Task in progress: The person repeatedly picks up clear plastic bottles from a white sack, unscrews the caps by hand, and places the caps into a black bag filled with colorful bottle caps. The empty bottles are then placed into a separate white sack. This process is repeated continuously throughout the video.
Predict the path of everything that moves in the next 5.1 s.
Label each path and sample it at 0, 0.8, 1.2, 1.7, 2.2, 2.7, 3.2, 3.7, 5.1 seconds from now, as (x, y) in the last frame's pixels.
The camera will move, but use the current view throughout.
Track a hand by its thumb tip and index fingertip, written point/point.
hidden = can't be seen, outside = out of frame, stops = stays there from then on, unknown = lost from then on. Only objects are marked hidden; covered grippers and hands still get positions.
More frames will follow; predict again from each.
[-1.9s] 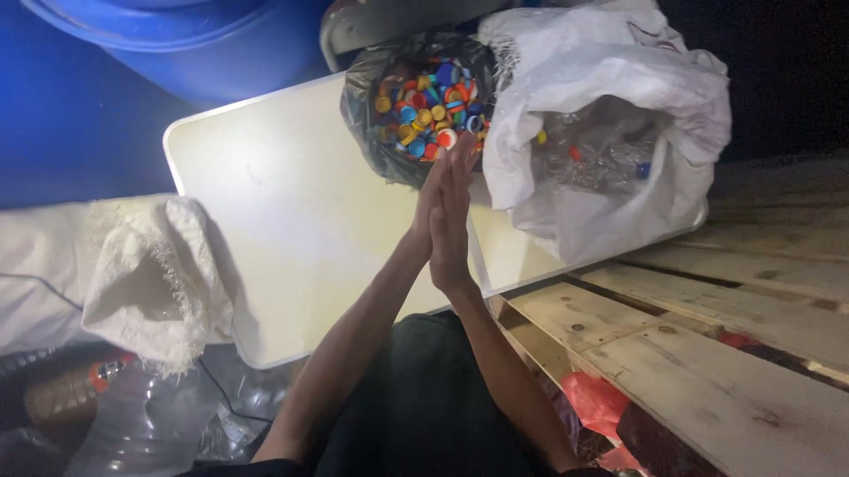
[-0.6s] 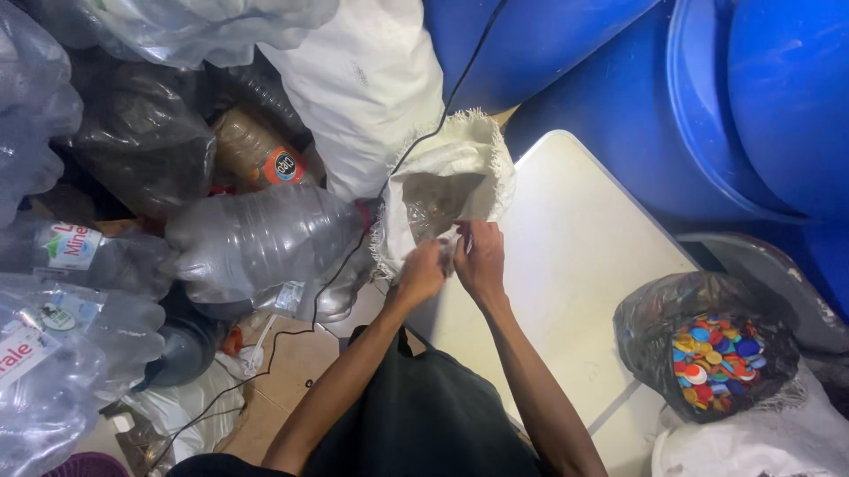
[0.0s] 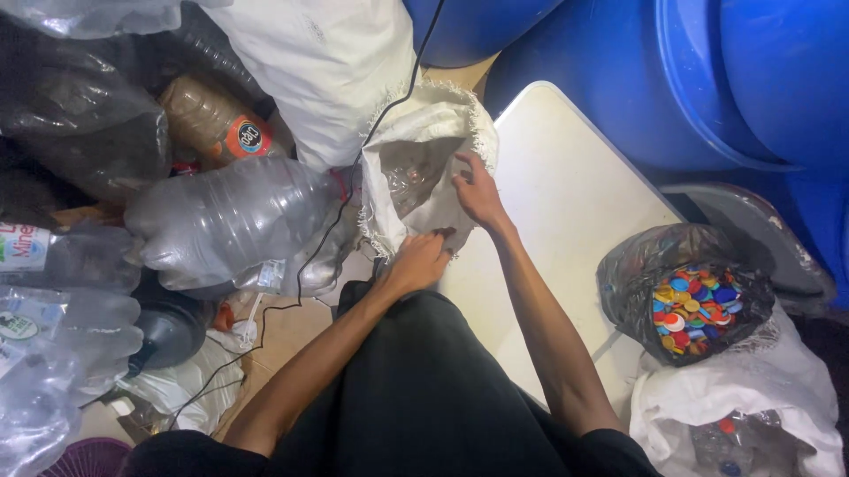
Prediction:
small clear plastic bottle with red cap: hidden hidden hidden hidden (405, 184) (430, 169) (531, 200) (649, 321) hidden
left hand: (447, 253)/(440, 245) (424, 209)/(413, 198) (413, 184)/(400, 178) (412, 196)/(391, 167) (402, 189)/(396, 173) (446, 177)/(431, 140) (516, 196)/(518, 187) (648, 316)/(635, 309) (798, 412)/(830, 392)
right hand: (454, 178)/(462, 153) (426, 201)/(429, 179) (418, 181)/(418, 175) (423, 194)/(425, 179) (417, 197)/(417, 179) (443, 176)/(443, 156) (537, 221)/(536, 200) (629, 331)/(633, 320) (804, 412)/(803, 413)

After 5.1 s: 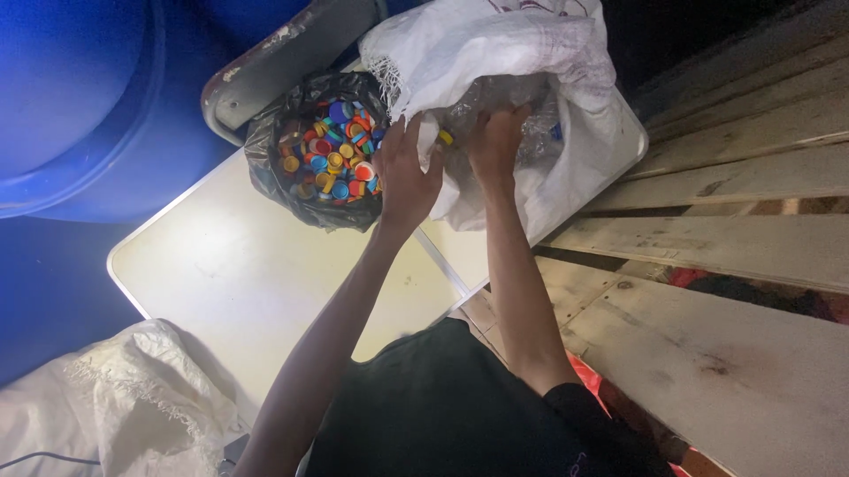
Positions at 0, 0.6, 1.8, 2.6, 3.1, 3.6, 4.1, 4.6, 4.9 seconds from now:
left hand: (438, 152)/(416, 114) (405, 169)/(417, 123) (178, 319)/(219, 277) (236, 417)/(233, 402) (191, 418)/(189, 412) (182, 422)/(156, 444) (179, 414)/(158, 431) (177, 419)/(166, 425) (180, 412)/(164, 418)
right hand: (482, 110)/(494, 104) (446, 166)/(454, 166) (239, 329)/(210, 301) (132, 449)/(98, 450) (162, 386)/(154, 356) (197, 372)/(185, 364) (225, 365)/(212, 357) (216, 357)/(218, 353) (229, 349)/(225, 339)

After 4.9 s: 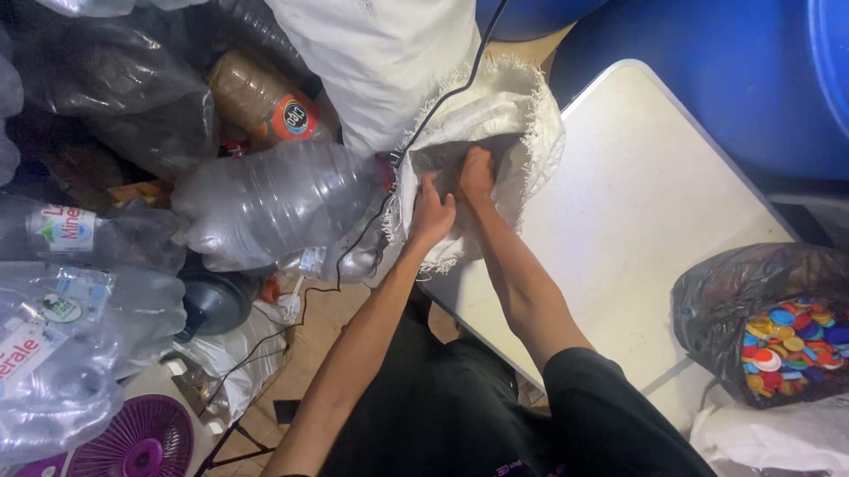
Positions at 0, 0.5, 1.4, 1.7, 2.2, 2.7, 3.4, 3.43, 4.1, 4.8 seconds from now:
small crumpled clear plastic bottle with red neck ring: hidden hidden (500, 280) (642, 424) outside outside outside outside outside outside
left hand: (451, 196)/(432, 172) (431, 199)/(419, 176) (522, 297)/(533, 284) (677, 464)/(685, 434) outside outside outside outside outside outside
right hand: (460, 166)/(471, 159) (445, 189)/(456, 173) (501, 317)/(508, 287) (621, 444)/(631, 403) outside (820, 426)/outside outside outside outside outside

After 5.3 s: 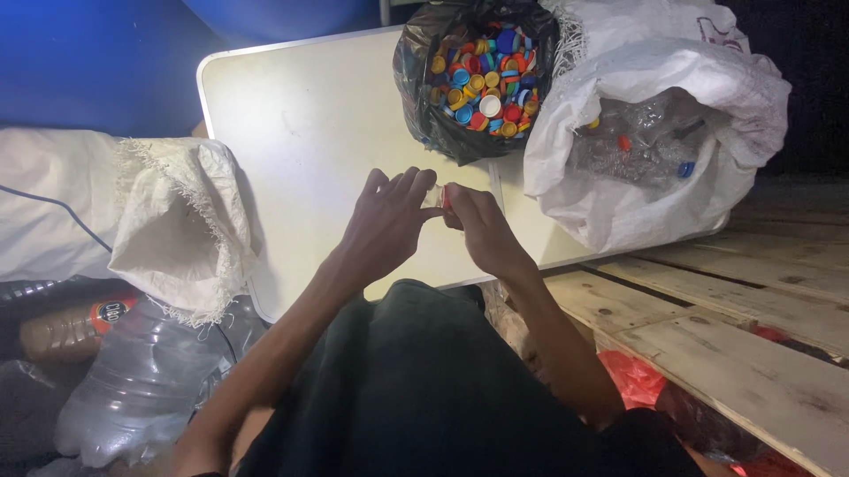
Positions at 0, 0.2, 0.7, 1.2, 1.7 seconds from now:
small crumpled clear plastic bottle with red neck ring: (430, 199) (427, 196) (423, 204) (469, 204) (571, 191)
red bottle cap: (446, 199) (443, 195) (443, 196) (467, 168) (565, 165)
left hand: (434, 210)/(428, 182) (431, 209)/(440, 204) (430, 201)/(426, 201) (472, 192)/(468, 176) (570, 143)/(533, 90)
right hand: (452, 188)/(452, 216) (452, 185)/(443, 212) (444, 201)/(448, 207) (464, 224)/(467, 198) (574, 201)/(581, 197)

